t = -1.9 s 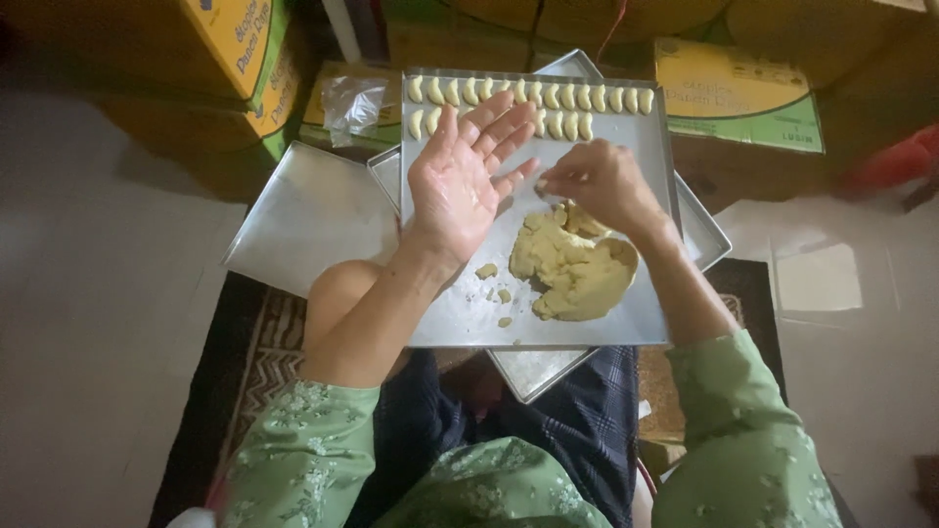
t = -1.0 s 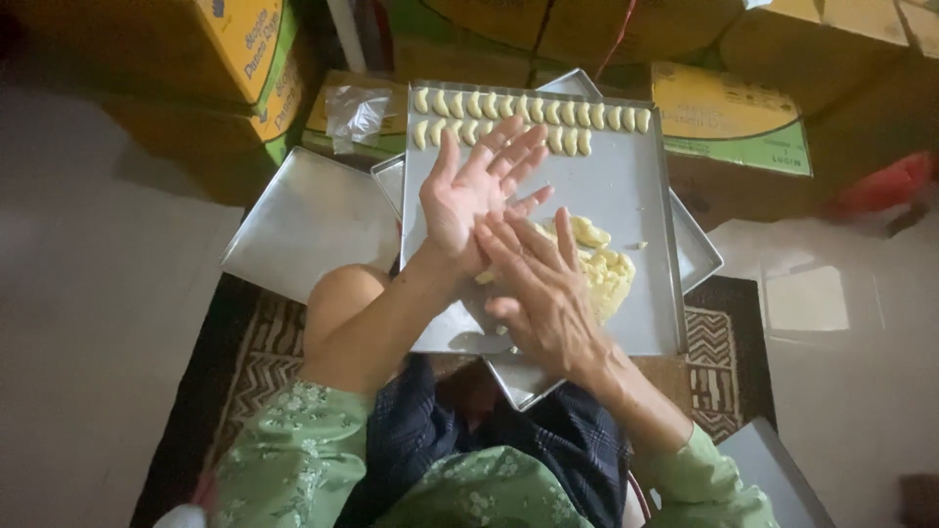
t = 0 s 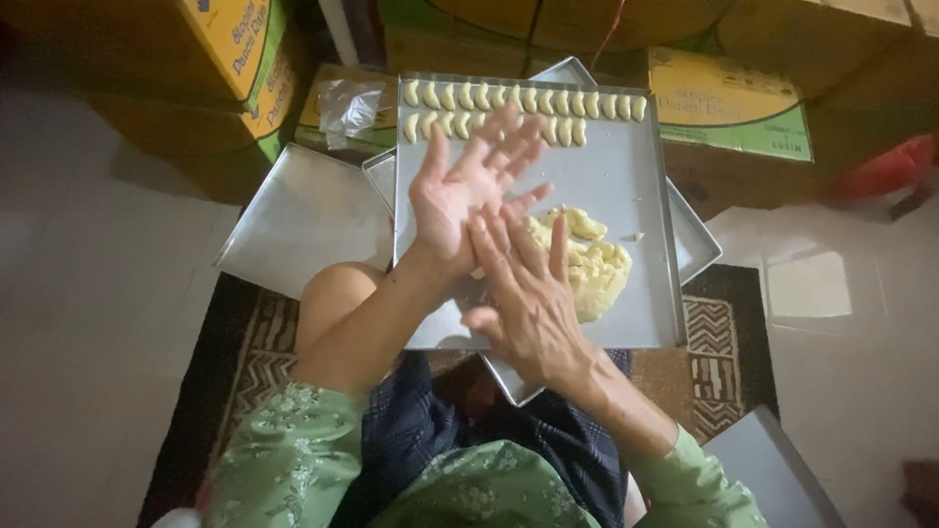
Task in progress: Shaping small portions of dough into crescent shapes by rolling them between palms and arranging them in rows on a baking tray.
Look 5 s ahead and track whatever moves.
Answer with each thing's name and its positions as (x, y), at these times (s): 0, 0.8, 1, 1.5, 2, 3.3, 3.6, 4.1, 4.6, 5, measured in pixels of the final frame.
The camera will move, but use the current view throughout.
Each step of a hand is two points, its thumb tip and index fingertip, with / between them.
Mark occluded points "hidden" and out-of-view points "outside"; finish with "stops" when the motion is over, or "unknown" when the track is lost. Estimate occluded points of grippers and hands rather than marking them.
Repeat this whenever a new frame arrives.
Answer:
small crescent dough piece: hidden hidden hidden (496, 226) (556, 188) (590, 145) stops
left hand: (427, 121)/(513, 99) (464, 138)/(544, 132) (463, 138)/(543, 125) (474, 140)/(550, 126) (536, 166)/(561, 186) (502, 157)/(529, 148) (495, 152)/(523, 142) (494, 150)/(520, 140) (500, 145)/(522, 138) (508, 148)/(525, 140)
right hand: (466, 333)/(474, 219) (479, 298)/(488, 202) (472, 307)/(484, 209) (504, 242)/(506, 223) (554, 200)/(560, 176) (604, 151)/(594, 135) (595, 157)/(606, 127) (598, 149)/(595, 125) (572, 242)/(570, 213) (579, 227)/(572, 201)

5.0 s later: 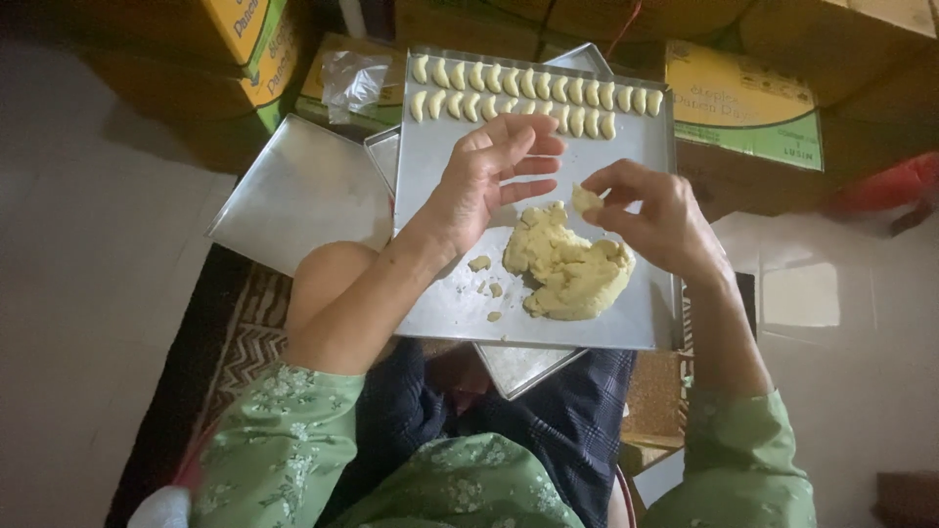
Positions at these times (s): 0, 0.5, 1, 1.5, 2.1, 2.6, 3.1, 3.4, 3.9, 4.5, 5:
small crescent dough piece: (587, 199) (559, 205) (539, 192) hidden hidden hidden hidden (582, 201) (589, 210) (583, 205) (578, 202)
left hand: (532, 130)/(548, 124) (578, 221)/(565, 202) (542, 184)/(542, 171) (569, 195)/(574, 187) (579, 205)/(594, 202) (571, 198)/(585, 201) (581, 196)/(588, 195) (588, 202)/(594, 205) (586, 196)/(600, 200) (586, 201)/(587, 219) (564, 170)/(605, 195)
right hand: (593, 218)/(588, 191) (556, 228)/(566, 196) (565, 246)/(568, 224) (572, 204)/(571, 200) (570, 208)/(576, 198) (562, 217)/(576, 193) (558, 219)/(584, 185) (574, 210)/(585, 193) (557, 217)/(595, 173) (567, 217)/(581, 195) (568, 211)/(575, 187)

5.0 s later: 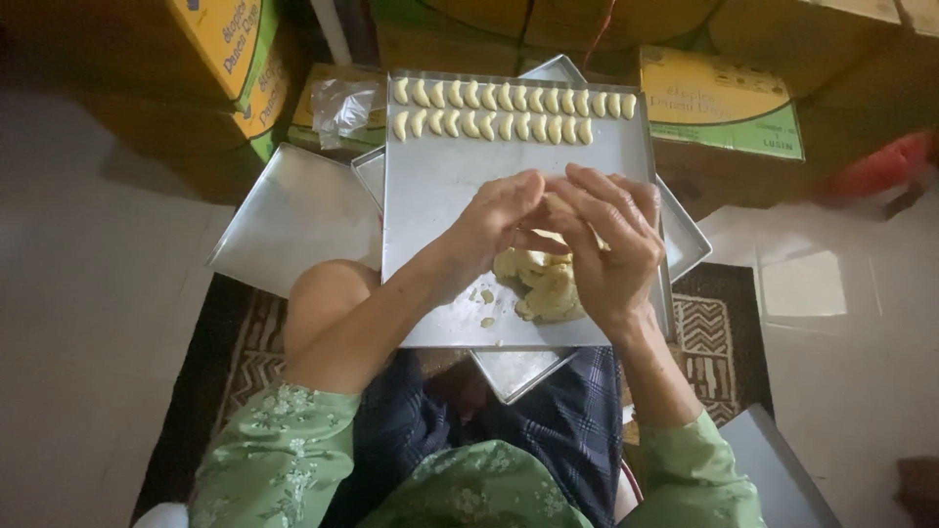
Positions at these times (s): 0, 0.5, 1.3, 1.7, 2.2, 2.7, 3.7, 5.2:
small crescent dough piece: (556, 204) (524, 208) (474, 216) (470, 213) (467, 214) (463, 215) (506, 210) (555, 188)
left hand: (539, 174)/(583, 196) (444, 123)/(540, 123) (444, 130)/(538, 124) (444, 127)/(529, 115) (448, 130)/(541, 122) (428, 122)/(522, 109) (489, 143)/(557, 133) (538, 177)/(561, 187)
right hand: (548, 214)/(553, 189) (470, 294)/(474, 203) (479, 282)/(480, 196) (471, 315)/(467, 225) (474, 297)/(474, 213) (467, 318)/(464, 224) (528, 211)/(517, 207) (559, 191)/(572, 172)

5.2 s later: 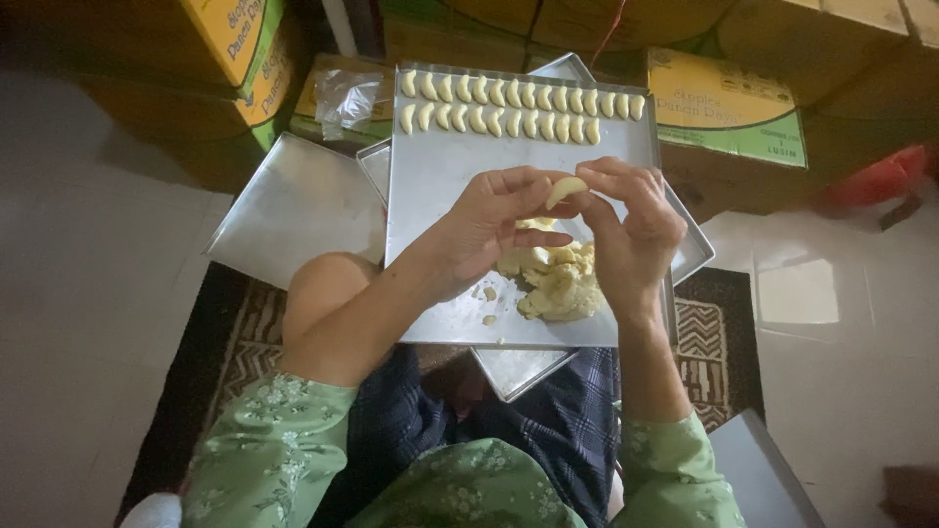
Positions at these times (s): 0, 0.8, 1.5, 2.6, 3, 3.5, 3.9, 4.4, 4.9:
small crescent dough piece: (565, 189) (616, 143) (612, 136) stops
small crescent dough piece: hidden hidden hidden hidden (557, 221) (547, 204) (538, 191) (551, 204) (549, 199)
left hand: (548, 177)/(570, 189) (519, 154)/(544, 153) (505, 146)/(535, 142) (514, 154)/(529, 145) (563, 228)/(558, 200) (562, 211)/(560, 205) (538, 182)/(547, 173) (560, 208)/(568, 197) (563, 209)/(564, 217)
right hand: (567, 192)/(581, 174) (627, 144)/(624, 124) (612, 150)/(620, 138) (546, 250)/(535, 229) (550, 236)/(564, 202) (547, 226)/(555, 207) (566, 244)/(563, 227) (560, 220)/(564, 211) (559, 218)/(566, 213)

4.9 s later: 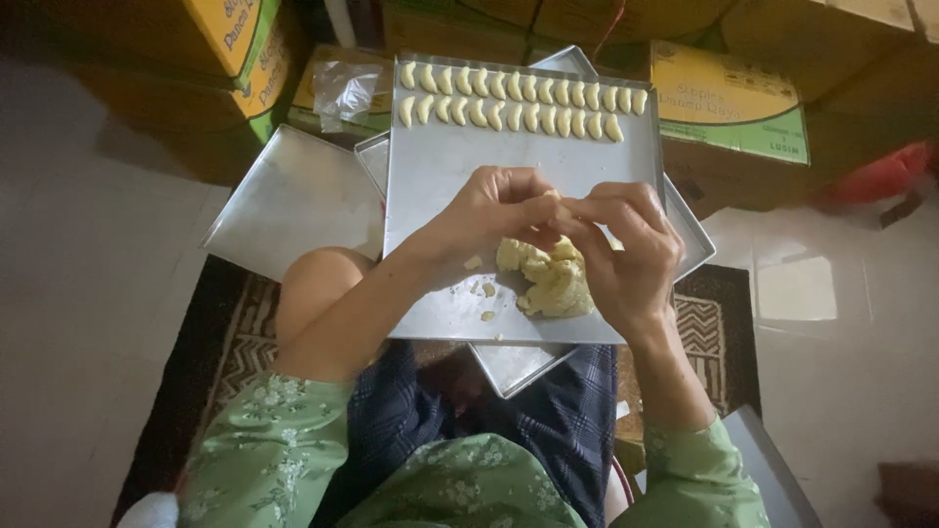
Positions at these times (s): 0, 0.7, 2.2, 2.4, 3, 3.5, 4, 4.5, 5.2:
small crescent dough piece: (550, 192) (549, 186) (570, 213) (570, 208) (568, 206) (563, 200) hidden hidden hidden
left hand: (565, 202)/(565, 210) (554, 194)/(559, 186) (570, 196)/(567, 231) (571, 202)/(575, 225) (566, 192)/(566, 213) (532, 148)/(584, 164) (453, 119)/(540, 117) (429, 106)/(514, 86) (449, 110)/(532, 90)
right hand: (560, 211)/(567, 206) (578, 234)/(570, 244) (549, 221)/(571, 179) (555, 214)/(563, 185) (544, 218)/(563, 180) (553, 206)/(563, 182) (476, 282)/(483, 188) (464, 298)/(463, 207) (477, 314)/(474, 220)

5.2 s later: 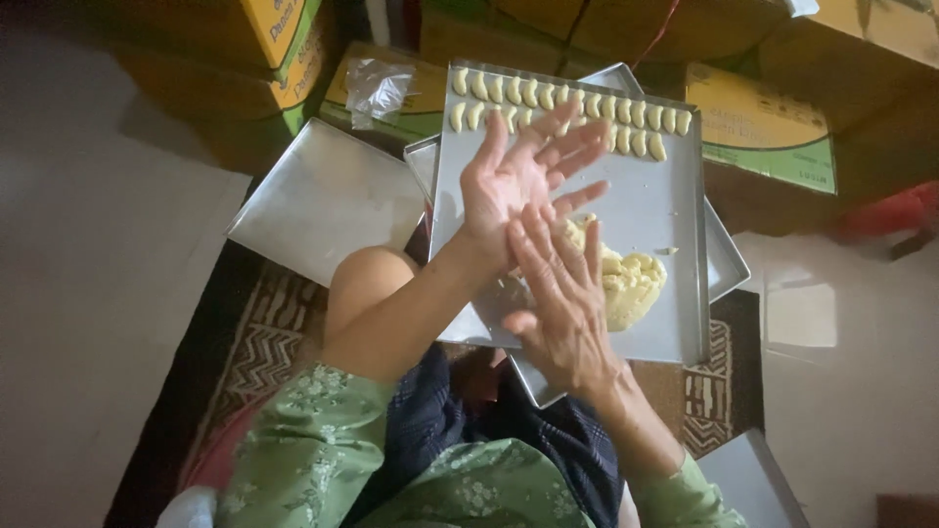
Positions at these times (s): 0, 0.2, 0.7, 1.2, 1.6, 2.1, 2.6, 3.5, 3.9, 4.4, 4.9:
small crescent dough piece: hidden hidden hidden hidden hidden hidden (529, 237) (603, 216) (609, 217) (703, 152) (656, 150)
left hand: (495, 117)/(578, 103) (515, 135)/(600, 136) (492, 113)/(572, 108) (523, 142)/(608, 148) (532, 147)/(618, 153) (512, 129)/(591, 129) (518, 137)/(596, 136) (607, 193)/(618, 206) (611, 206)/(626, 203) (573, 179)/(591, 157) (563, 170)/(579, 154)
right hand: (512, 321)/(510, 226) (505, 310)/(520, 208) (497, 345)/(507, 235) (487, 333)/(505, 214) (497, 317)/(513, 213) (494, 342)/(500, 243) (538, 260)/(543, 220) (609, 214)/(614, 198) (610, 215)/(623, 202) (712, 164)/(719, 141) (661, 152)/(655, 133)

